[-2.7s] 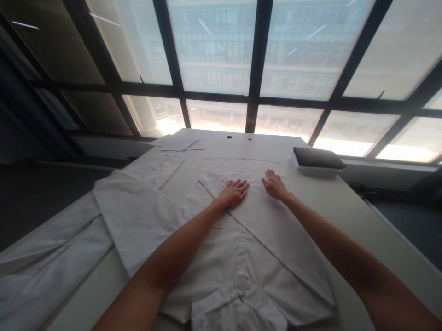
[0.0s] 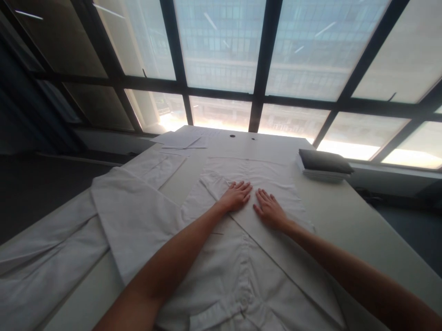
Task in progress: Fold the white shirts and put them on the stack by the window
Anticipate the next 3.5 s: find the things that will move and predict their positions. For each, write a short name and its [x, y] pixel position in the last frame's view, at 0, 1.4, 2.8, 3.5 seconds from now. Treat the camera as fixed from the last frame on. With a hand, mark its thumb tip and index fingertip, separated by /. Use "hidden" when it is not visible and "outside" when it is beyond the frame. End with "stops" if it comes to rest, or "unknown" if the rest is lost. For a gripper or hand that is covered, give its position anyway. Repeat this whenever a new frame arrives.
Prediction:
right hand: [255, 204]/[255, 191] [262, 172]/[262, 166] [290, 225]/[285, 207] [286, 269]/[277, 238]

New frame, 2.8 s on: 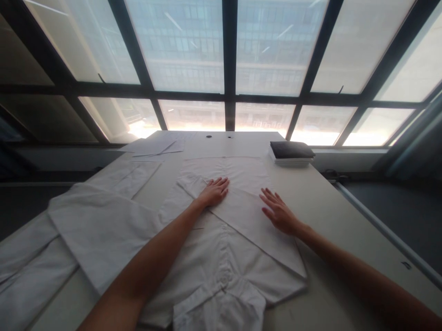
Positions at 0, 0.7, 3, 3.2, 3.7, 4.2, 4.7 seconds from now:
white hooded shirt: [222, 222] [222, 222] [230, 221] [229, 220] [218, 231] [228, 231] [229, 226]
left hand: [227, 190]/[230, 181] [227, 189]/[230, 181] [68, 212]/[50, 205] [62, 197]/[42, 182] [174, 192]/[181, 166] [234, 226]/[236, 202] [233, 253]/[246, 241]
right hand: [264, 209]/[259, 195] [261, 246]/[252, 222] [252, 209]/[252, 198] [251, 208]/[251, 198] [251, 203]/[247, 193] [254, 191]/[251, 188] [251, 201]/[251, 193]

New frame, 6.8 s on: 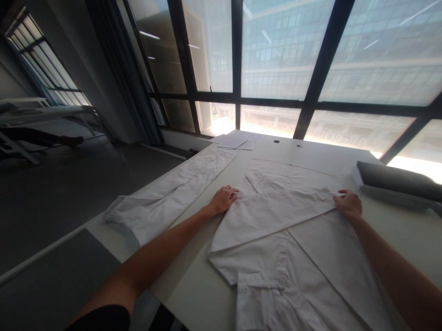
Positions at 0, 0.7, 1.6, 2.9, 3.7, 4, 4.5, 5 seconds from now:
left hand: [235, 196]/[239, 192] [248, 228]/[256, 215] [238, 241]/[251, 228] [254, 229]/[264, 221] [254, 230]/[263, 217] [255, 229]/[263, 216] [254, 230]/[263, 217] [243, 211]/[243, 198]
right hand: [335, 196]/[338, 192] [349, 196]/[349, 192] [337, 199]/[337, 198] [296, 192]/[294, 184] [311, 193]/[314, 184] [310, 193]/[318, 183] [268, 200]/[268, 189] [301, 191]/[309, 182]

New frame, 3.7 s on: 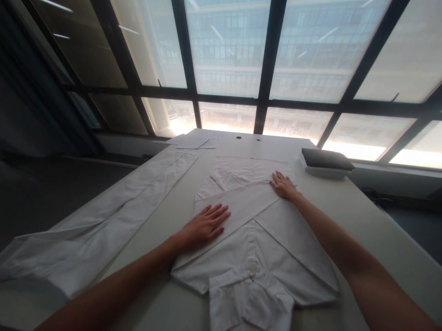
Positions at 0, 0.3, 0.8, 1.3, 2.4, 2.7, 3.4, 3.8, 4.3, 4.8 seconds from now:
left hand: [223, 230]/[231, 215] [224, 229]/[231, 214] [224, 230]/[231, 214] [211, 214]/[209, 200] [217, 219]/[220, 204] stops
right hand: [271, 182]/[273, 174] [270, 182]/[275, 172] [235, 196]/[234, 186] [263, 182]/[269, 173] [265, 182]/[268, 175] [265, 182]/[267, 175] [244, 198]/[239, 189] [256, 187]/[257, 179] [250, 192]/[249, 182] [261, 184]/[268, 176]

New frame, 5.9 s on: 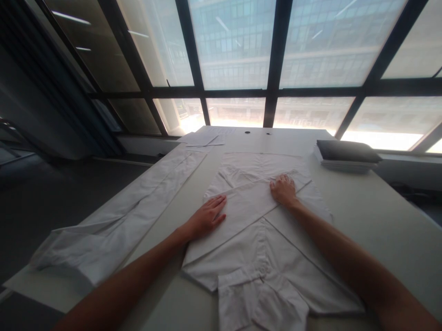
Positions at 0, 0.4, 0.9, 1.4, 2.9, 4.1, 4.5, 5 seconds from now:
left hand: [225, 215]/[228, 201] [225, 215]/[228, 201] [225, 215]/[228, 200] [225, 215]/[228, 200] [224, 254]/[238, 235] [225, 226]/[235, 217] stops
right hand: [272, 182]/[276, 178] [266, 183]/[268, 176] [272, 180]/[279, 173] [278, 179]/[288, 172] [278, 179]/[284, 173] stops

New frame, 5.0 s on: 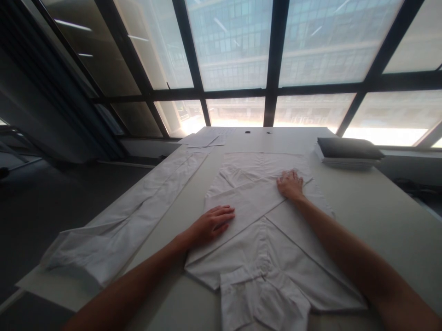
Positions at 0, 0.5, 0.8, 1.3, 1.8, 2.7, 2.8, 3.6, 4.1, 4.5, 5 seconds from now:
white hooded shirt: [264, 215] [264, 216] [264, 216] [264, 215] [262, 216] [264, 224] [265, 225] [266, 219] stops
left hand: [227, 226]/[236, 217] [223, 242]/[236, 222] [200, 270]/[223, 230] [198, 262]/[214, 232] [201, 258]/[215, 235] [233, 295]/[256, 283] [235, 295]/[257, 283] [237, 255]/[237, 230] [268, 260]/[279, 239] [267, 261]/[272, 235] [256, 266]/[265, 241]
right hand: [279, 178]/[284, 172] [280, 178]/[284, 173] [279, 179]/[284, 173] [280, 178]/[285, 171] [302, 203]/[300, 190] [321, 286]/[306, 256] [317, 304]/[299, 270] [292, 262]/[305, 276] [267, 246]/[259, 221] [262, 260]/[266, 230] [269, 271]/[270, 238]

